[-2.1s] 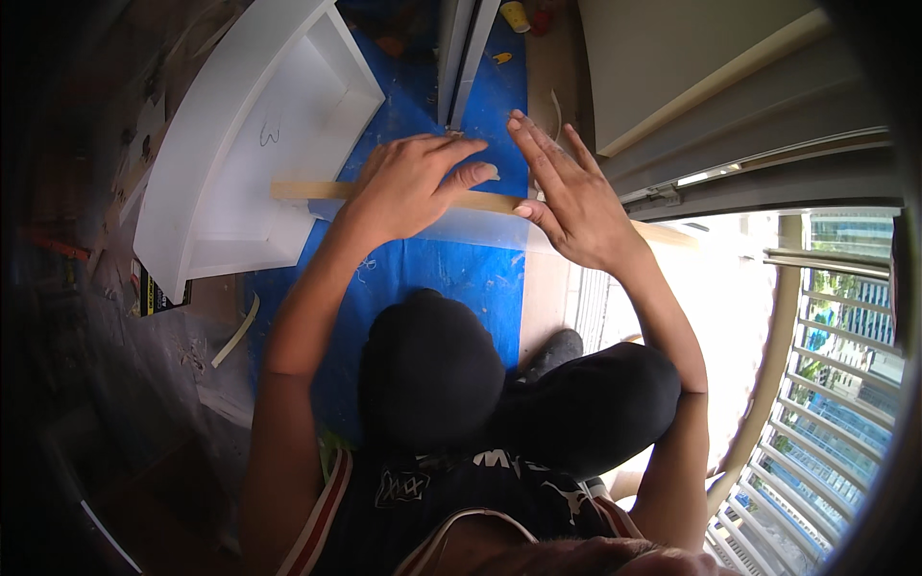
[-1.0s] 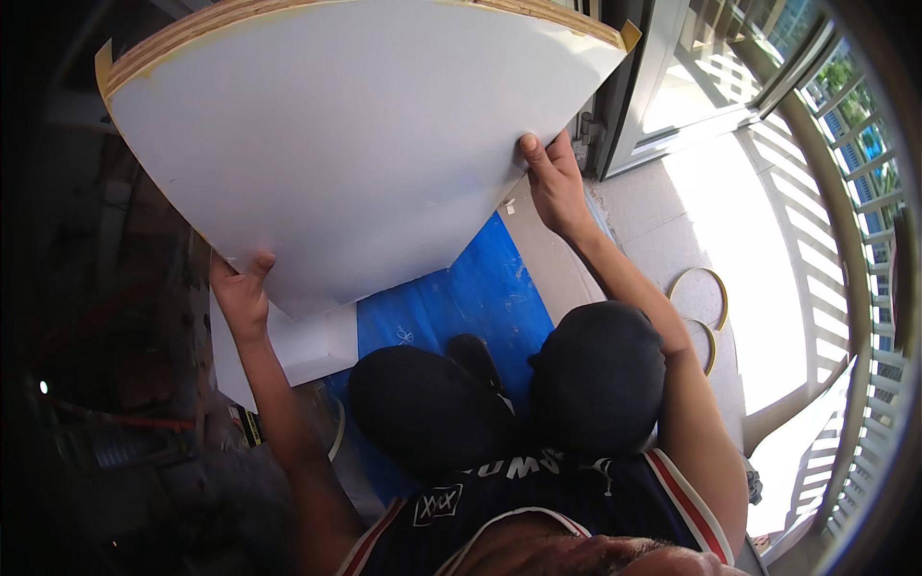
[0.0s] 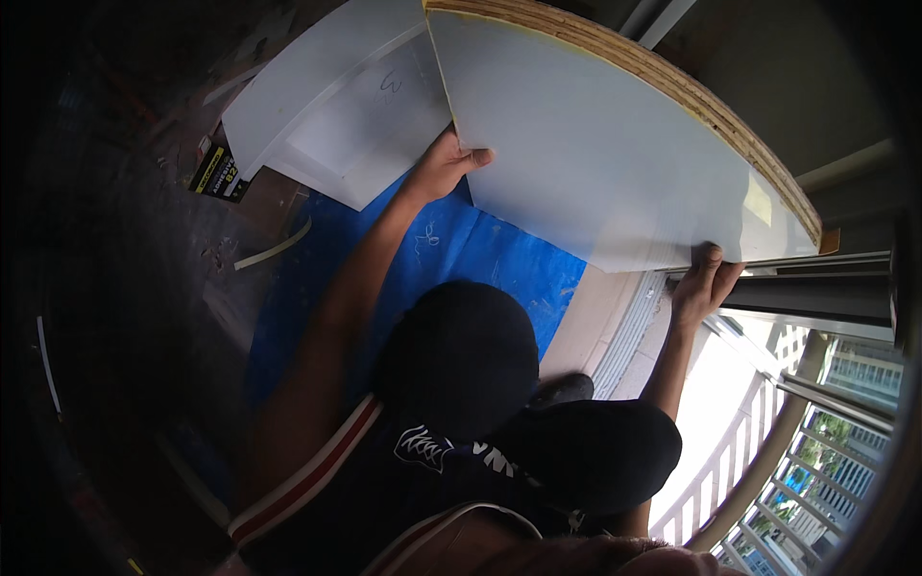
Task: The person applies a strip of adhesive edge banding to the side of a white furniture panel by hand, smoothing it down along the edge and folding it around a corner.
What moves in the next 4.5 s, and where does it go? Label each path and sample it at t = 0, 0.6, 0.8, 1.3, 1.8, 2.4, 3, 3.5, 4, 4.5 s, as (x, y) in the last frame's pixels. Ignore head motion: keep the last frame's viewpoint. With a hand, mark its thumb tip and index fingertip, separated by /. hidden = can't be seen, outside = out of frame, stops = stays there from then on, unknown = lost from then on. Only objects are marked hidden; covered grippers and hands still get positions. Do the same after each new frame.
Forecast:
white laminated plywood panel with edge banding: (605, 151) (604, 159) (631, 166) (613, 153) (627, 155) (627, 156) (623, 148) (561, 102) (600, 137) (575, 120)
left hand: (488, 153)/(492, 124) outside/(465, 5) outside outside outside outside outside outside (426, 1)/outside (462, 24)/outside
right hand: (718, 252)/(724, 234) (832, 203)/(796, 142) (837, 175)/(802, 120) (726, 189)/(721, 151) (787, 163)/(800, 131) (782, 193)/(790, 152) (759, 193)/(769, 159) (672, 263)/(682, 229) (638, 290)/(656, 248) (604, 295)/(608, 262)

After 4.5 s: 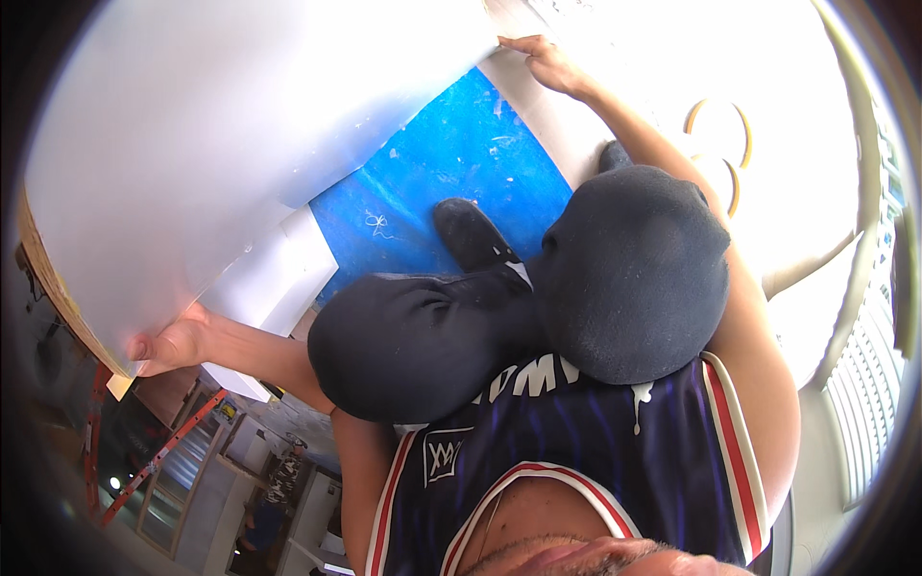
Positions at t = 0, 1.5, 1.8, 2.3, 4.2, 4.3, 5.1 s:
white laminated plywood panel with edge banding: (230, 115) (223, 177) (275, 146) (260, 69) (198, 134) (198, 135) (205, 113)
left hand: (129, 343)/(94, 312) (133, 363)/(105, 305) (132, 298)/(111, 274) unknown
right hand: (533, 60)/(495, 36) (492, 37)/(481, 45) (514, 43)/(501, 50) (541, 18)/(508, 19) outside outside outside

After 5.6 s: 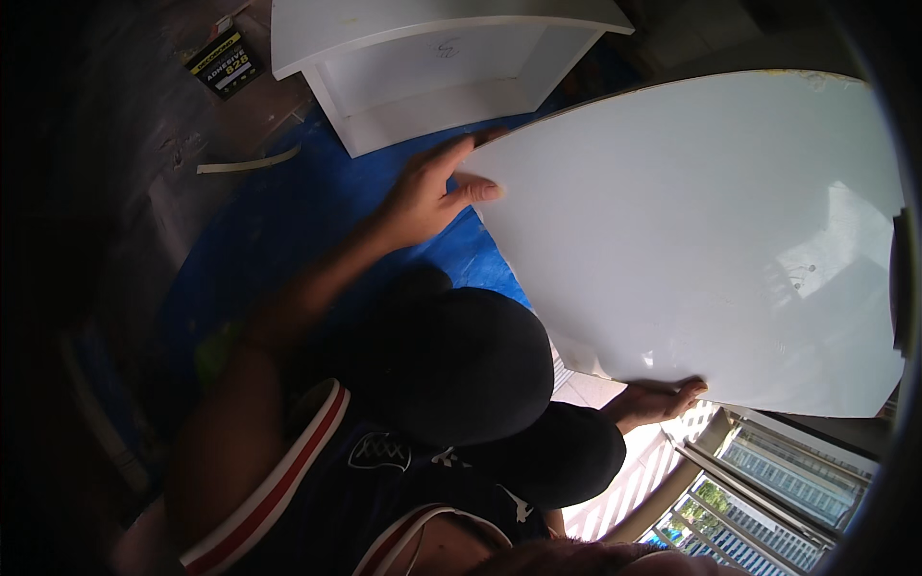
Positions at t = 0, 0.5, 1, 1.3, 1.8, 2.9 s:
white laminated plywood panel with edge banding: (706, 242) (614, 136) (439, 17) (432, 20) (412, 36) (482, 16)
left hand: (501, 191)/(499, 143) (359, 135)/(349, 83) (196, 22)/(211, 2) outside outside (610, 87)/(634, 58)
right hand: (702, 385)/(701, 375) (700, 306)/(699, 294) (482, 127)/(482, 93) (423, 103)/(422, 78) (378, 88)/(381, 72) (632, 81)/(610, 58)

